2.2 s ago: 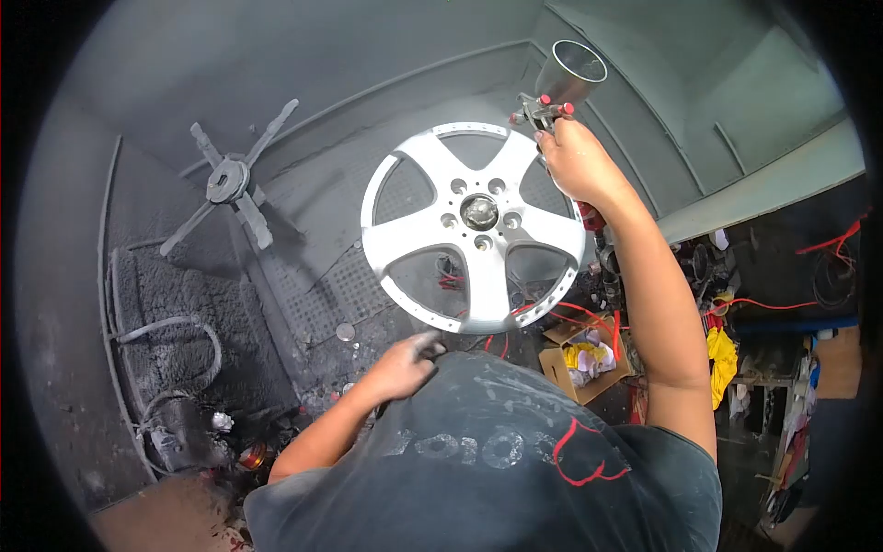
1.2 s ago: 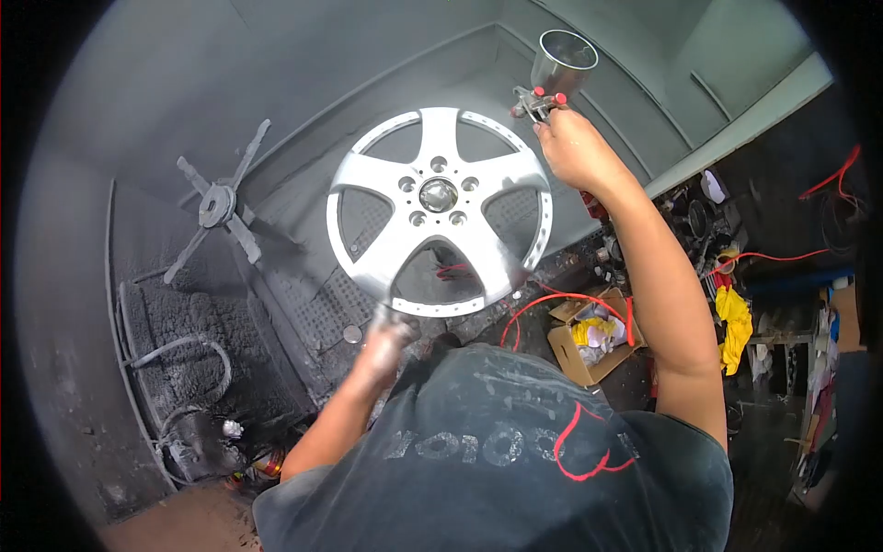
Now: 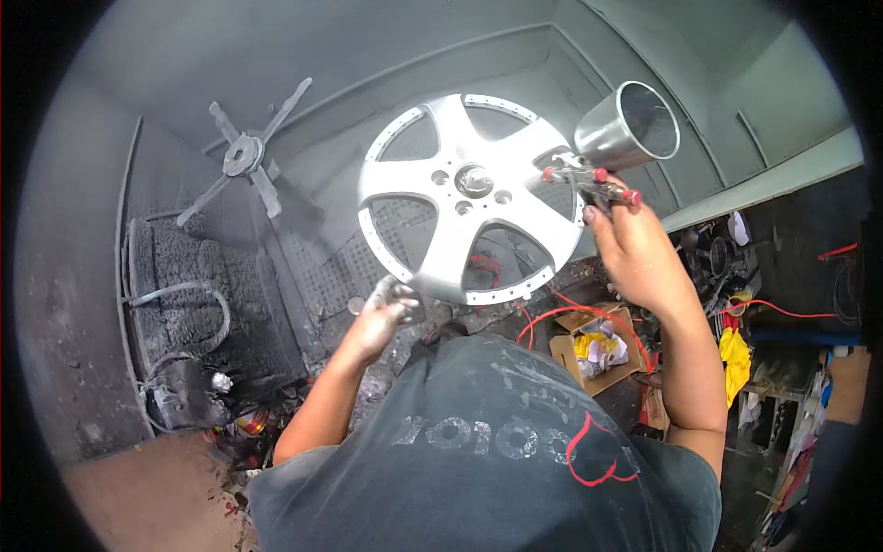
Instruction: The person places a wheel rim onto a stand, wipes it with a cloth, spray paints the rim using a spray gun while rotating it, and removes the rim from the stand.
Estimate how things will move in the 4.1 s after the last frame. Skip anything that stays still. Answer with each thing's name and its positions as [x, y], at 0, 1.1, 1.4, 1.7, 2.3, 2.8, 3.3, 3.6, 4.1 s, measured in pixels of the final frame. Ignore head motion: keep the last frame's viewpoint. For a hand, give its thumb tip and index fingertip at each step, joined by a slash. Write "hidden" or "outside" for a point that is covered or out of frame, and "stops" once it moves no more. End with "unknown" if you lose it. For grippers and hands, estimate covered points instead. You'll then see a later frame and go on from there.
spray gun with metal cup: [600, 166] [628, 193] [633, 175] [671, 189] [622, 198] [665, 189] [624, 200] [630, 174] [644, 203]
left hand: [406, 310]/[409, 278] [450, 326]/[464, 307] [429, 321]/[443, 300] [397, 292]/[404, 272] [437, 322]/[448, 300] [388, 278]/[391, 259] [435, 324]/[448, 302] [401, 303]/[410, 283] [426, 321]/[437, 300]
right hand: [591, 215]/[604, 220] [615, 240]/[614, 251] [618, 217]/[626, 225] [651, 219]/[656, 208] [609, 241]/[615, 257] [646, 215]/[653, 218] [607, 239]/[614, 253] [614, 212]/[619, 226] [630, 239]/[634, 243]

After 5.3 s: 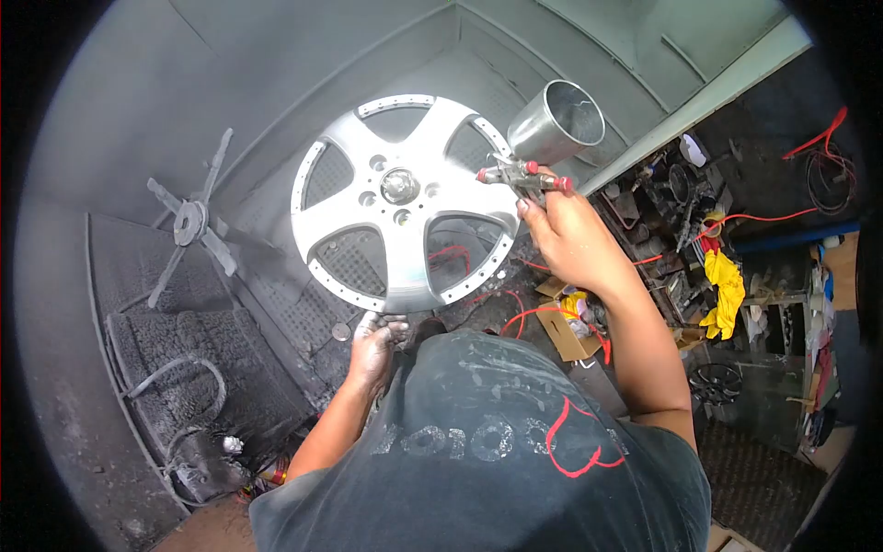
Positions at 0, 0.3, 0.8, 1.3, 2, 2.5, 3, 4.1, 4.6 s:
spray gun with metal cup: [533, 160] [579, 145] [553, 177] [532, 215] [597, 234] [564, 278] [555, 267] [612, 234] [551, 300]
left hand: [396, 330]/[398, 308] [354, 313]/[350, 293] [389, 336]/[396, 314] [441, 355]/[454, 340] [350, 327]/[338, 295] [419, 377]/[430, 346] [391, 346]/[389, 319] [367, 329]/[358, 298] [430, 373]/[443, 348]
right hand: [528, 205]/[540, 213] [564, 183]/[569, 178] [545, 218]/[551, 220] [528, 265]/[523, 246] [579, 276]/[572, 260] [557, 320]/[557, 317] [549, 308]/[544, 291] [595, 264]/[595, 256] [550, 340]/[546, 333]

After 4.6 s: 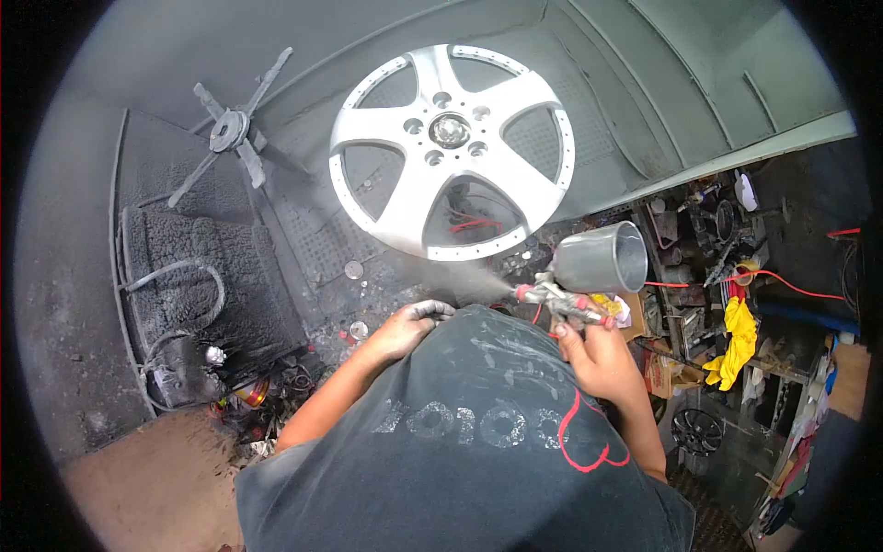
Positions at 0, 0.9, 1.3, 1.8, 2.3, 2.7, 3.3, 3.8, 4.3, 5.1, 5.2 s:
spray gun with metal cup: [577, 287] [585, 298] [628, 253] [603, 282] [667, 242] [631, 279] [639, 171] [600, 140] [602, 136] [455, 207] [429, 155]
left hand: [432, 329]/[452, 308] [435, 328]/[450, 301] [388, 271]/[387, 238] [427, 330]/[455, 302] [374, 266]/[370, 232] [420, 321]/[437, 280] [363, 249]/[355, 219] [443, 314]/[464, 280] [433, 316]/[451, 304] [418, 316]/[426, 312] [402, 316]/[410, 312]
right hand: [565, 328]/[562, 320] [572, 337]/[568, 321] [604, 293]/[603, 281] [591, 321]/[589, 303] [638, 276]/[639, 261] [615, 318]/[614, 300] [611, 219]/[614, 197] [581, 194]/[583, 162] [585, 194]/[584, 171] [465, 258]/[460, 237] [432, 208]/[431, 188]

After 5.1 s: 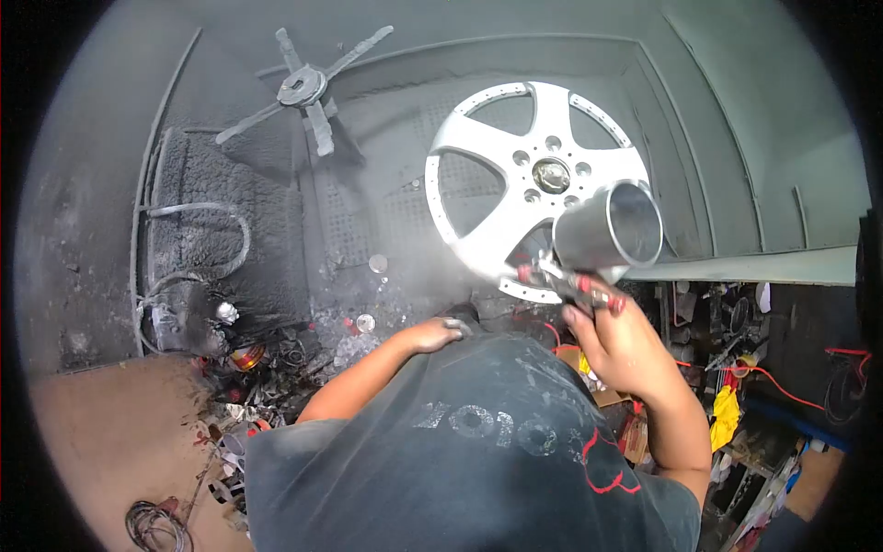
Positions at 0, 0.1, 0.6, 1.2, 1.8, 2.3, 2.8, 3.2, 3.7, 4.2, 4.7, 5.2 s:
spray gun with metal cup: [579, 265] [581, 215] [728, 201] [627, 366] [644, 341] [599, 312] [675, 218] [652, 134] [485, 164] [239, 315] [162, 294] [158, 314]
left hand: [459, 335]/[466, 333] [441, 330]/[447, 328] [364, 339]/[360, 338] [521, 377]/[520, 367] [449, 429]/[441, 421] [420, 450]/[416, 443] [374, 469]/[375, 465] [361, 460]/[363, 455] [369, 470]/[368, 463] [368, 486]/[367, 481] [400, 495]/[399, 490] [380, 501]/[380, 496]
right hand: [577, 314]/[574, 292] [572, 265]/[571, 244] [701, 224]/[701, 219] [604, 380]/[605, 379] [627, 362]/[631, 341] [586, 370]/[590, 345] [637, 266]/[646, 271] [621, 175]/[634, 176] [449, 243]/[467, 231] [248, 352]/[250, 326] [160, 324]/[175, 298] [158, 343]/[171, 326]

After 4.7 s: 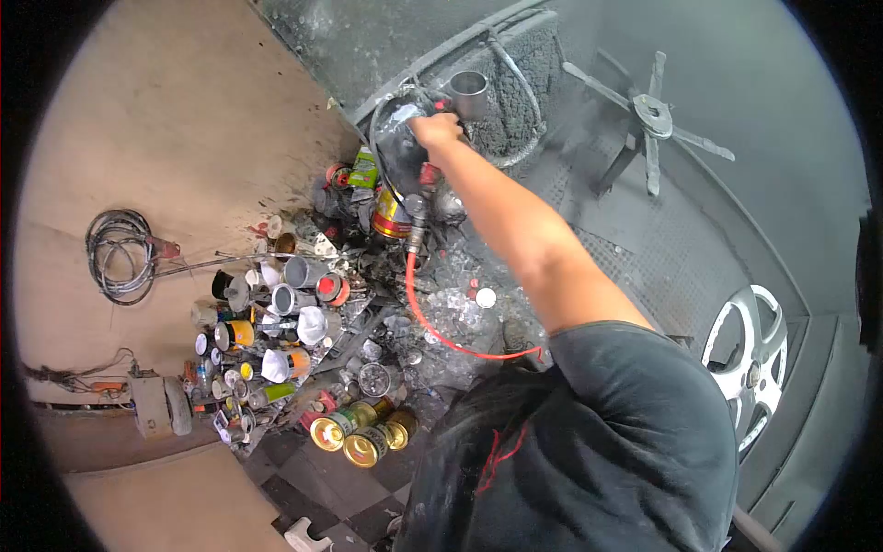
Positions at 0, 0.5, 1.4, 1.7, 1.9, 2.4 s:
spray gun with metal cup: [447, 110] [421, 116] stops
left hand: [418, 464]/[418, 459] [400, 456]/[401, 451] [483, 423]/[482, 409] [622, 385]/[622, 388] [686, 340]/[684, 350] [733, 311]/[717, 325]
right hand: [410, 125]/[444, 125] [385, 134]/[406, 137] [581, 448]/[590, 437] [681, 445]/[665, 429] [749, 453]/[741, 424] [783, 425]/[773, 395]

